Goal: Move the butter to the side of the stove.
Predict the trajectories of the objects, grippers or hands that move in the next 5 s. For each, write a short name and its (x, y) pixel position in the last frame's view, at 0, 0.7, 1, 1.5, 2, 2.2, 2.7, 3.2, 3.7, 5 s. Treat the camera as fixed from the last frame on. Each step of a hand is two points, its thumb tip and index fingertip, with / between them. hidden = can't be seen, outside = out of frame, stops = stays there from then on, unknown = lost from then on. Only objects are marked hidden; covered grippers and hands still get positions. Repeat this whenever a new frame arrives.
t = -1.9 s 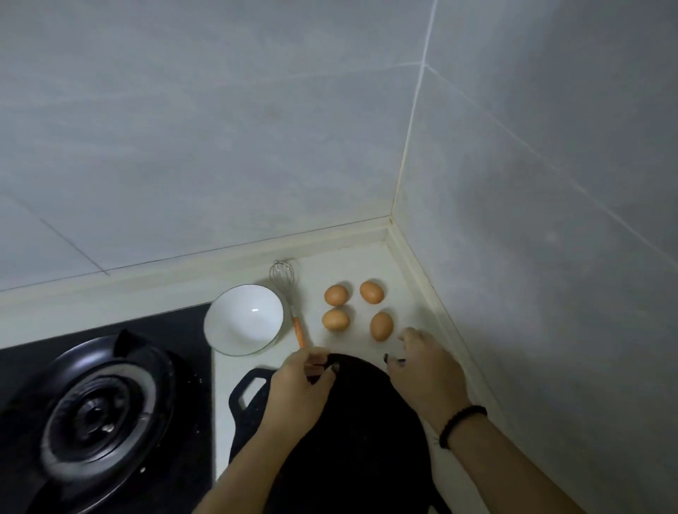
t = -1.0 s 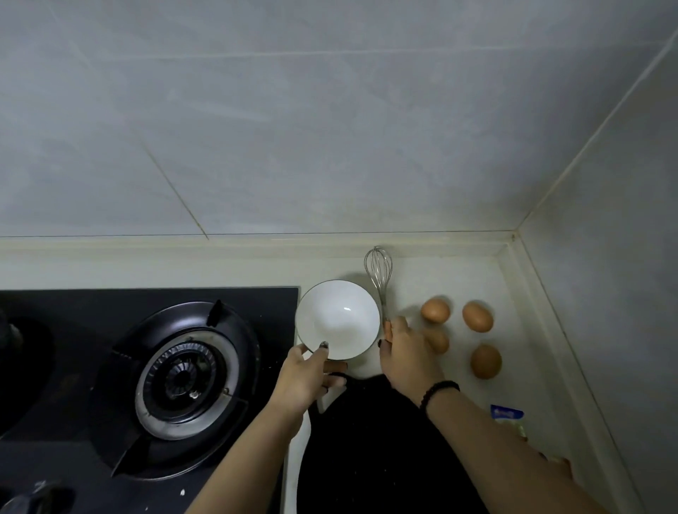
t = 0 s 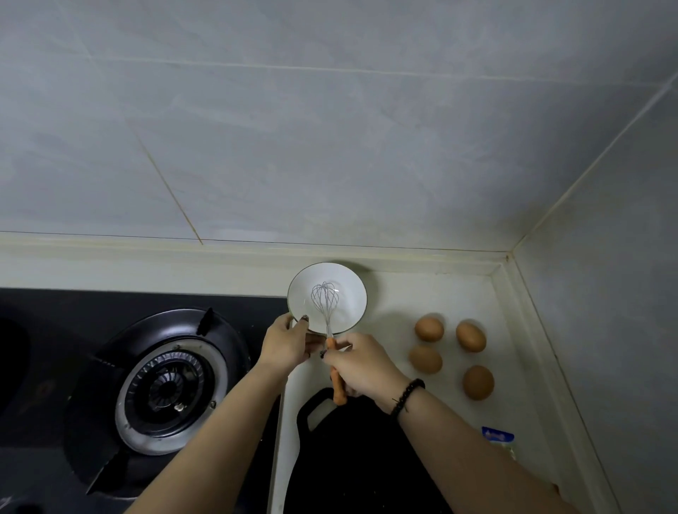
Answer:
brown egg: (470, 336) (470, 336) (467, 334) (464, 335) (528, 390) (569, 447) outside outside (575, 481) (398, 479)
small butter packet: (499, 441) (499, 441) (499, 441) (499, 441) (499, 441) (499, 441) (521, 457) (546, 507) (460, 484) (239, 508)
left hand: (305, 319)/(308, 323) (394, 316)/(392, 288) (460, 358)/(446, 331) (424, 368)/(420, 330) (463, 430)/(464, 382) (503, 471)/(514, 426) (521, 471)/(529, 436) outside/(553, 500) outside/(475, 465) outside/(219, 505)
right hand: (328, 356)/(323, 365) (470, 334)/(486, 330) (457, 343)/(491, 331) (459, 341)/(484, 325) (515, 389)/(531, 389) (555, 447)/(574, 440) outside outside (563, 489)/(578, 489) (376, 510)/(392, 470)

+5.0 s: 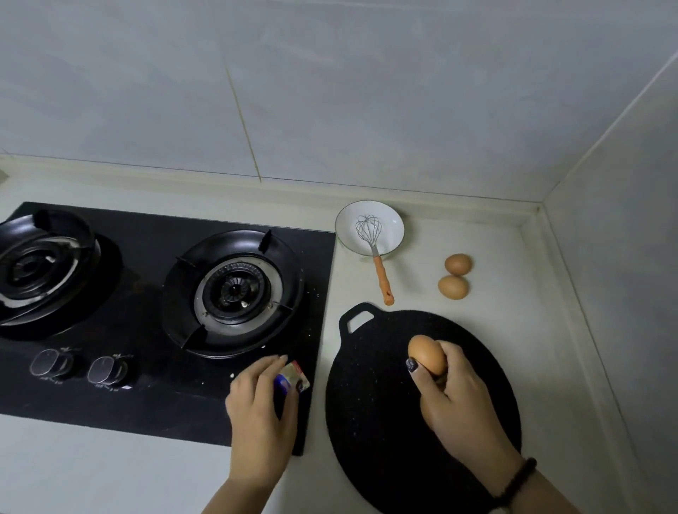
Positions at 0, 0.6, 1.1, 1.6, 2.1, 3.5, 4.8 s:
black griddle pan: (418, 415) (418, 415) (418, 415) (418, 415) (422, 406) (459, 355) (466, 319)
brown egg: (458, 264) (458, 264) (461, 259) (481, 274) (352, 364) (368, 315) (346, 308)
brown egg: (427, 354) (543, 317) (563, 317) (573, 334) (522, 403) (548, 415) (410, 313)
brown egg: (453, 287) hidden hidden (492, 310) (367, 401) (371, 341) hidden
left hand: (294, 389)/(284, 358) (475, 266)/(454, 241) (464, 282)/(453, 251) (497, 275)/(479, 273) (366, 356)/(359, 361) (374, 309)/(379, 315) (359, 312)/(352, 306)
right hand: (410, 362)/(423, 344) (521, 317)/(532, 312) (538, 318)/(551, 313) (546, 333)/(557, 332) (502, 403)/(513, 415) (525, 402)/(527, 421) (397, 312)/(410, 314)

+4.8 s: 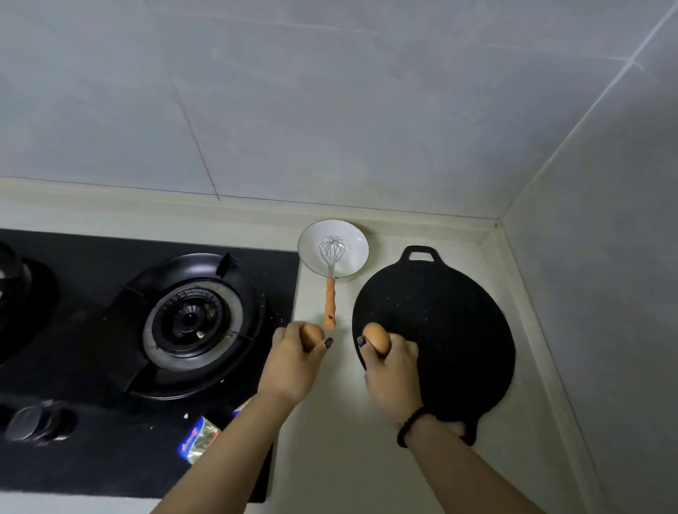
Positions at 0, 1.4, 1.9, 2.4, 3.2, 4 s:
brown egg: (310, 336) (338, 310) stops
brown egg: (376, 338) (378, 393) (322, 353) (307, 344) stops
small butter packet: (243, 408) (243, 408) (243, 408) (243, 408) (243, 408) (309, 394)
small butter packet: (199, 440) hidden (192, 436) (198, 436) (206, 435) (255, 420)
left hand: (325, 339)/(317, 332) (326, 326)/(328, 297) (236, 443)/(250, 416) (209, 474)/(222, 441) (204, 463)/(212, 428) (255, 440)/(245, 406)
right hand: (363, 337)/(377, 338) (362, 399)/(378, 390) (325, 370)/(329, 336) (317, 362)/(315, 330) (322, 397)/(327, 353) (306, 414)/(314, 388)

